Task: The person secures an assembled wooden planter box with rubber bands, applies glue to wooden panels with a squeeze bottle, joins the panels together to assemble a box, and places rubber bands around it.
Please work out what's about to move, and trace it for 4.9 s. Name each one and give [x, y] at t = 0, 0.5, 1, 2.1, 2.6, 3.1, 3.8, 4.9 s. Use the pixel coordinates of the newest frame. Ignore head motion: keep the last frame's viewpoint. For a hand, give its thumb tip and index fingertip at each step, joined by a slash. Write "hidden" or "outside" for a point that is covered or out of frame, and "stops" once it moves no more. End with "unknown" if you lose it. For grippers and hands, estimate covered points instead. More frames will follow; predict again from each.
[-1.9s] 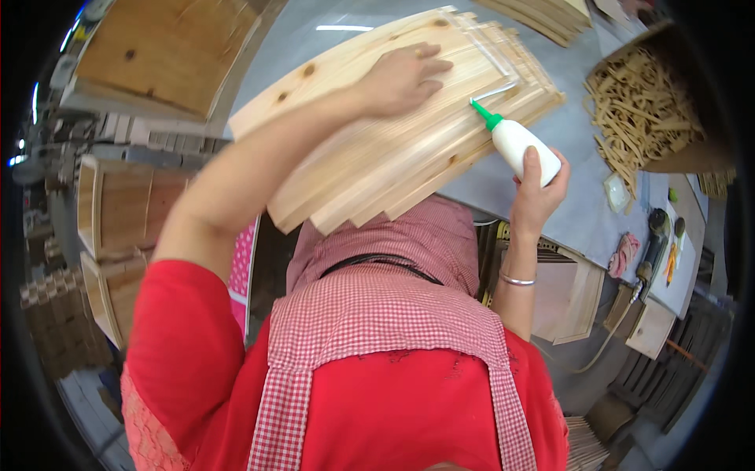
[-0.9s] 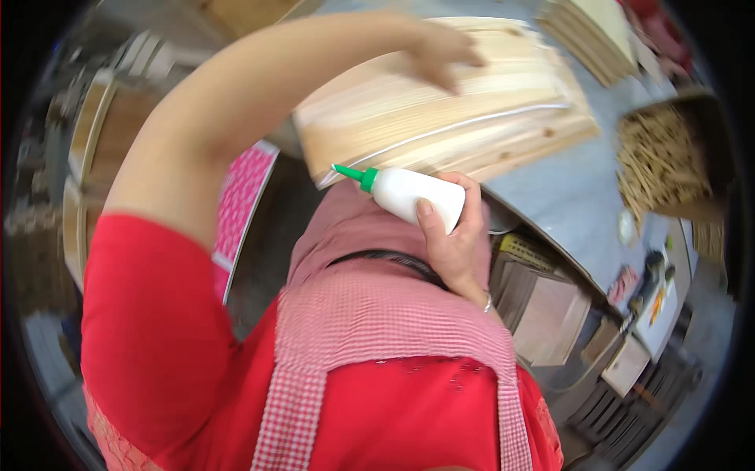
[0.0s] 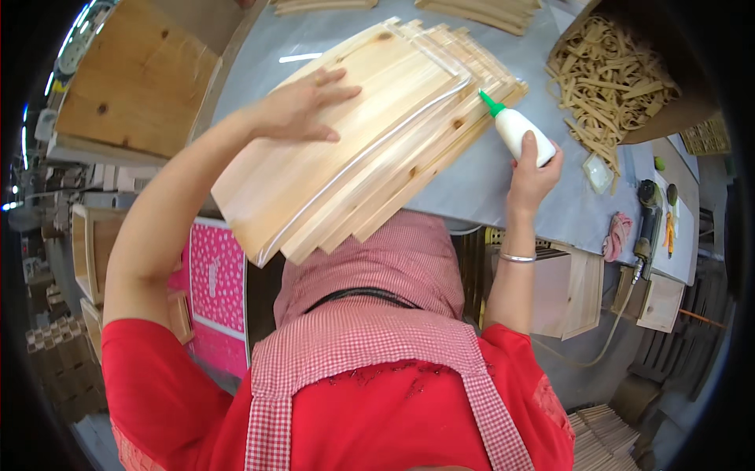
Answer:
white glue bottle with green nozzle: [521, 134] [407, 239] [348, 274] [515, 165] [391, 273] [426, 251] [570, 142] [499, 205]
left hand: [333, 137]/[358, 88] [341, 132]/[361, 83] [346, 129]/[367, 80] [335, 134]/[360, 86] [342, 133]/[362, 81] [185, 130]/[191, 123] [284, 223]/[324, 215] [291, 213]/[334, 205]
right hand: [529, 135]/[540, 142] [418, 237]/[440, 218] [367, 271]/[385, 239] [522, 164]/[536, 166] [405, 272]/[426, 248] [440, 256]/[455, 231] [574, 143]/[580, 150] [503, 208]/[525, 193]

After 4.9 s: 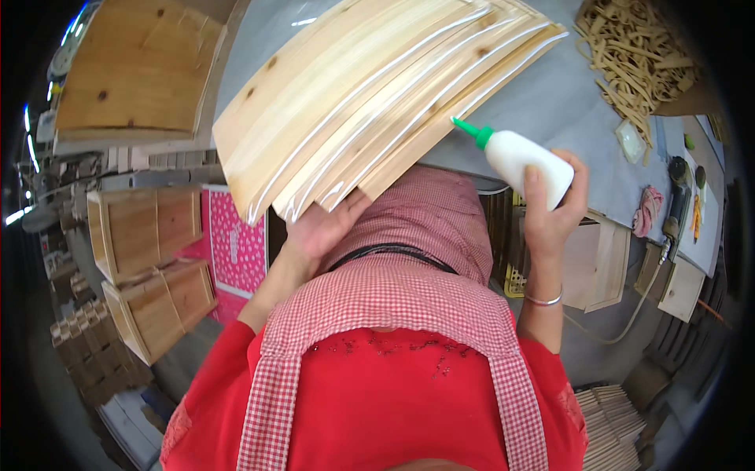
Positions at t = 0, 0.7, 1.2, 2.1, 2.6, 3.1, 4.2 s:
white glue bottle with green nozzle: [525, 165] [444, 228] [622, 182] [628, 183] stops
tapered wooden panel: [324, 88] [324, 88] [324, 88] [283, 73] [142, 124] [142, 88] [122, 162]
tapered wooden panel: [368, 115] [368, 115] [368, 115] [368, 115] [380, 78] hidden outside
tapered wooden panel: [407, 118] [407, 118] [407, 118] [407, 118] [407, 118] [407, 118] [285, 77]
left hand: [305, 176]/[350, 165] [311, 168]/[357, 154] [310, 174]/[347, 158] [186, 162]/[212, 120] [142, 249]/[138, 210] [132, 234]/[136, 180] [139, 274]/[134, 238]
right hand: [529, 169]/[554, 154] [453, 235]/[477, 206] [611, 185]/[628, 205] [371, 174]/[376, 127] [315, 138]/[311, 102] unknown

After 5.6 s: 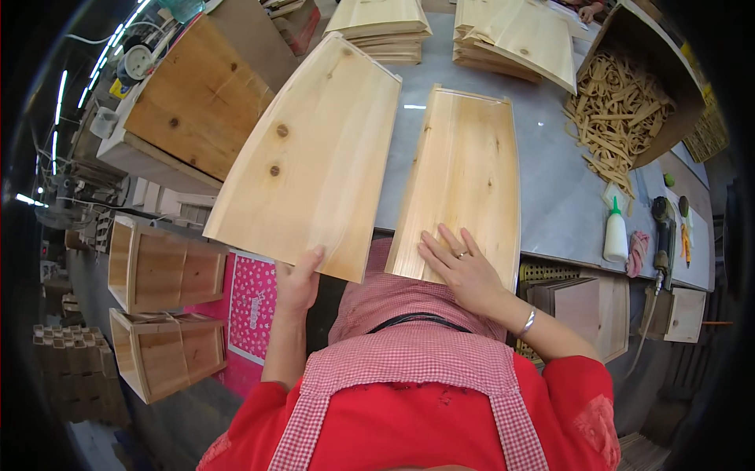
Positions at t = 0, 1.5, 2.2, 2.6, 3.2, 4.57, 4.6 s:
tapered wooden panel: [316, 159] [353, 144] [365, 143] [375, 159] [375, 164] [396, 165] [396, 163]
small square plywood board: [576, 309] [576, 309] [578, 312] [641, 264] [474, 72] [466, 65] [467, 66]
left hand: [317, 249]/[299, 218] [336, 252]/[323, 240] [353, 244]/[353, 235] [376, 256]/[375, 246] [375, 263]/[374, 254] [384, 265]/[377, 266] [384, 266]/[378, 266]
right hand: [447, 275]/[423, 245] [639, 245]/[648, 236] [551, 339]/[566, 329] [655, 304]/[659, 289] [508, 67]/[501, 60] [470, 61]/[483, 53] [471, 61]/[483, 52]

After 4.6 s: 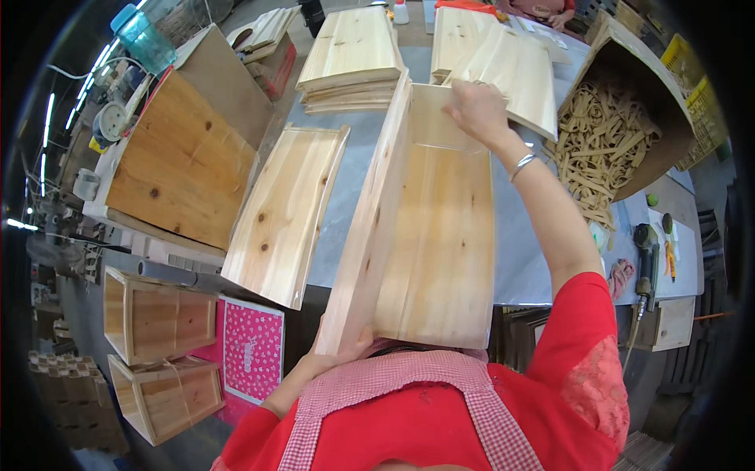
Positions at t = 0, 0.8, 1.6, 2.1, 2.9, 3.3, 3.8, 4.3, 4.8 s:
tapered wooden panel: [374, 218] [360, 217] [372, 214] [374, 223] [393, 231] [399, 234] [348, 326] stops
tapered wooden panel: [513, 73] [509, 63] [606, 179] [549, 247] [517, 252] [511, 250] [524, 253] [505, 334] [505, 334]
tapered wooden panel: [284, 214] [284, 214] [284, 214] [284, 214] [284, 214] [284, 214] [284, 214] [274, 221] [374, 140]
left hand: [366, 327]/[360, 327] [340, 347]/[327, 313] [391, 89]/[386, 71] [430, 79]/[422, 82] [430, 78]/[431, 77] [434, 83]/[417, 91] [279, 158]/[271, 150] [249, 259]/[251, 247] [395, 299]/[408, 266]
right hand: [446, 110]/[458, 100] [510, 88]/[507, 90] [577, 306]/[594, 289] [538, 334]/[545, 326] [518, 332]/[531, 318] [508, 340]/[524, 318] [541, 350]/[548, 327] [608, 309]/[614, 280] [498, 367]/[469, 374]

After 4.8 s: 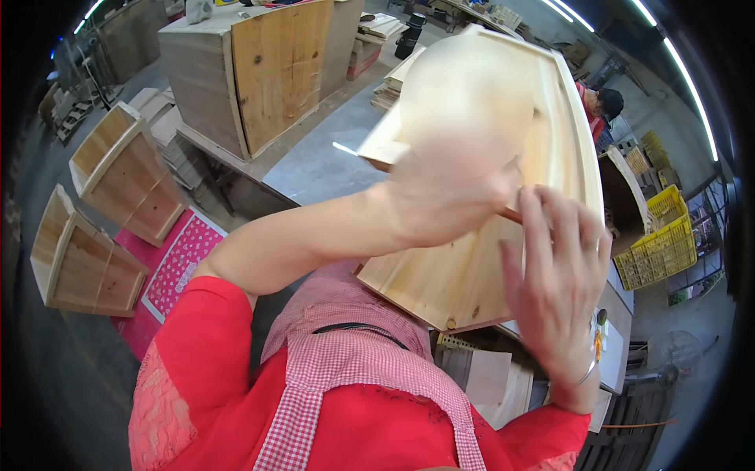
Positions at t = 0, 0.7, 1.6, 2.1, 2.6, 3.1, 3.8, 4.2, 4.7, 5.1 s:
tapered wooden panel: [495, 118] [495, 199] [477, 217] [476, 213] [475, 227] [468, 219] stops
tan rubber band: hidden hidden hidden hidden hidden hidden hidden [573, 209] [476, 253] [470, 241]
left hand: [487, 182]/[507, 161] [407, 239]/[412, 183] [373, 206]/[390, 184] [372, 200]/[392, 182] [368, 196]/[388, 177] [339, 272]/[345, 245] [331, 284]/[332, 262] [287, 207]/[292, 187] [470, 253]/[476, 245] [355, 214]/[338, 198]
right hand: [529, 246]/[538, 206] [525, 275]/[524, 250] [488, 266]/[493, 263] [482, 278]/[500, 258] [515, 310]/[531, 293] [444, 333]/[466, 313] [527, 263]/[533, 260] [581, 215]/[580, 217] [498, 266]/[506, 255] [581, 317]/[574, 322]

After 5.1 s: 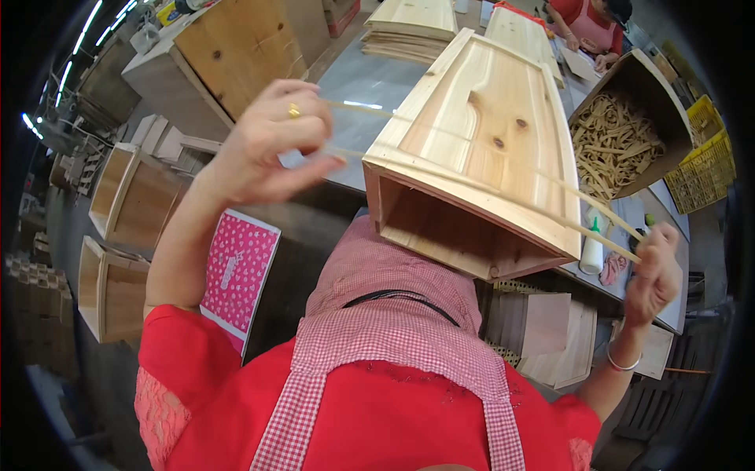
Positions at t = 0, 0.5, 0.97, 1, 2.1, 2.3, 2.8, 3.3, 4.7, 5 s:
tan rubber band: [478, 171] [465, 170] [466, 183] [467, 183] [482, 106] [457, 94] [511, 74] [511, 74] [511, 74] hidden
tan rubber band: hidden hidden hidden hidden hidden hidden hidden [591, 129] [437, 236] [425, 256]
left hand: [329, 175]/[302, 164] [331, 229]/[351, 217] [333, 186]/[346, 176] [356, 190]/[373, 178] [386, 190]/[381, 132] [372, 196]/[378, 141] [354, 189]/[357, 142] [334, 194]/[331, 152] [313, 200]/[302, 190] [334, 229]/[352, 216]
right hand: [634, 249]/[627, 255] [513, 276]/[517, 269] [534, 231]/[544, 210] [536, 231]/[543, 212] [545, 113]/[547, 106] [466, 90]/[469, 85] [570, 103]/[576, 113] [592, 126]/[593, 127] [592, 277]/[590, 284] [512, 287]/[515, 286]

